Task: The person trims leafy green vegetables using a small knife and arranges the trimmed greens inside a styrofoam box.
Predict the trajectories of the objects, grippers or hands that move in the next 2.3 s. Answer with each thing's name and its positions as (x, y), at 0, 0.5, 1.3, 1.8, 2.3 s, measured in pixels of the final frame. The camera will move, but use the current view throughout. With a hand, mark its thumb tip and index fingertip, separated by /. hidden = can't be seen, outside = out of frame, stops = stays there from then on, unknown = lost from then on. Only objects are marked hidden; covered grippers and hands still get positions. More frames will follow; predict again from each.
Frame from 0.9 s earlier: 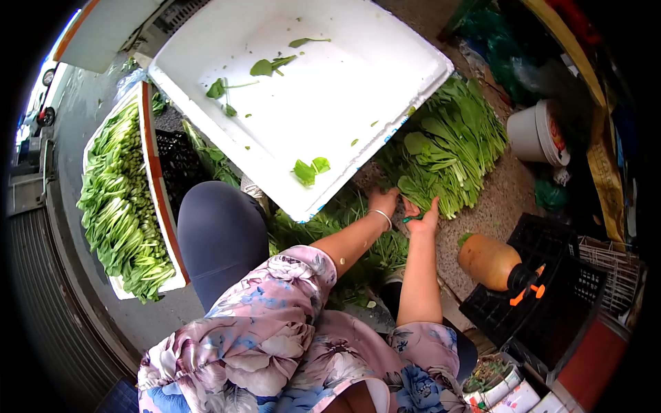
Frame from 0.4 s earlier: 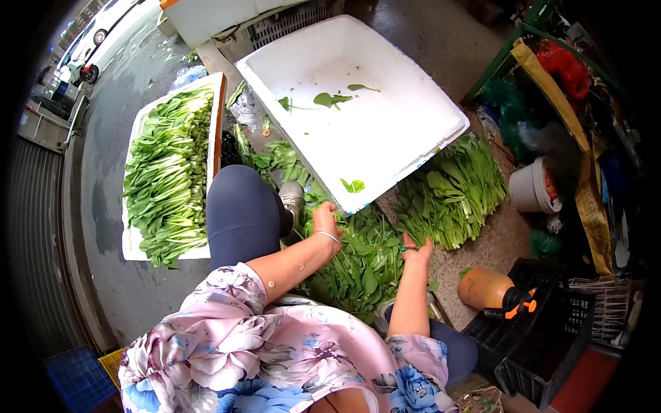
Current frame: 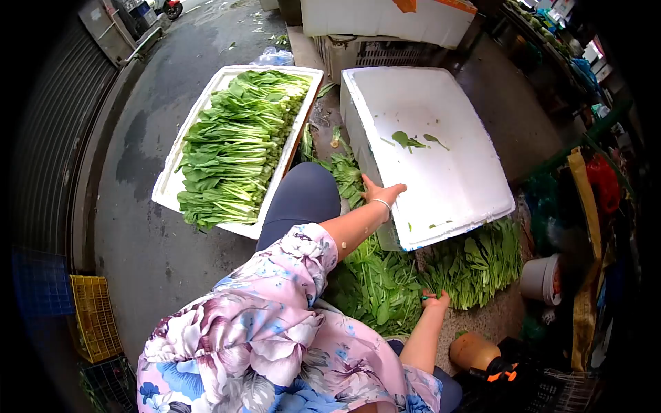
deep white styrofoam box: (423, 155) (437, 138) (451, 151) (481, 140) outside
small green-handled knife: (428, 297) (511, 179) (584, 255) (547, 141) (457, 31)
left hand: (401, 189)/(367, 177) (393, 208)/(375, 169) (367, 238)/(365, 195) (394, 245)/(390, 202) outside
right hand: (444, 293)/(438, 298) (493, 172)/(495, 167) (580, 240)/(581, 247) (468, 315)/(463, 295) (428, 4)/(429, 16)

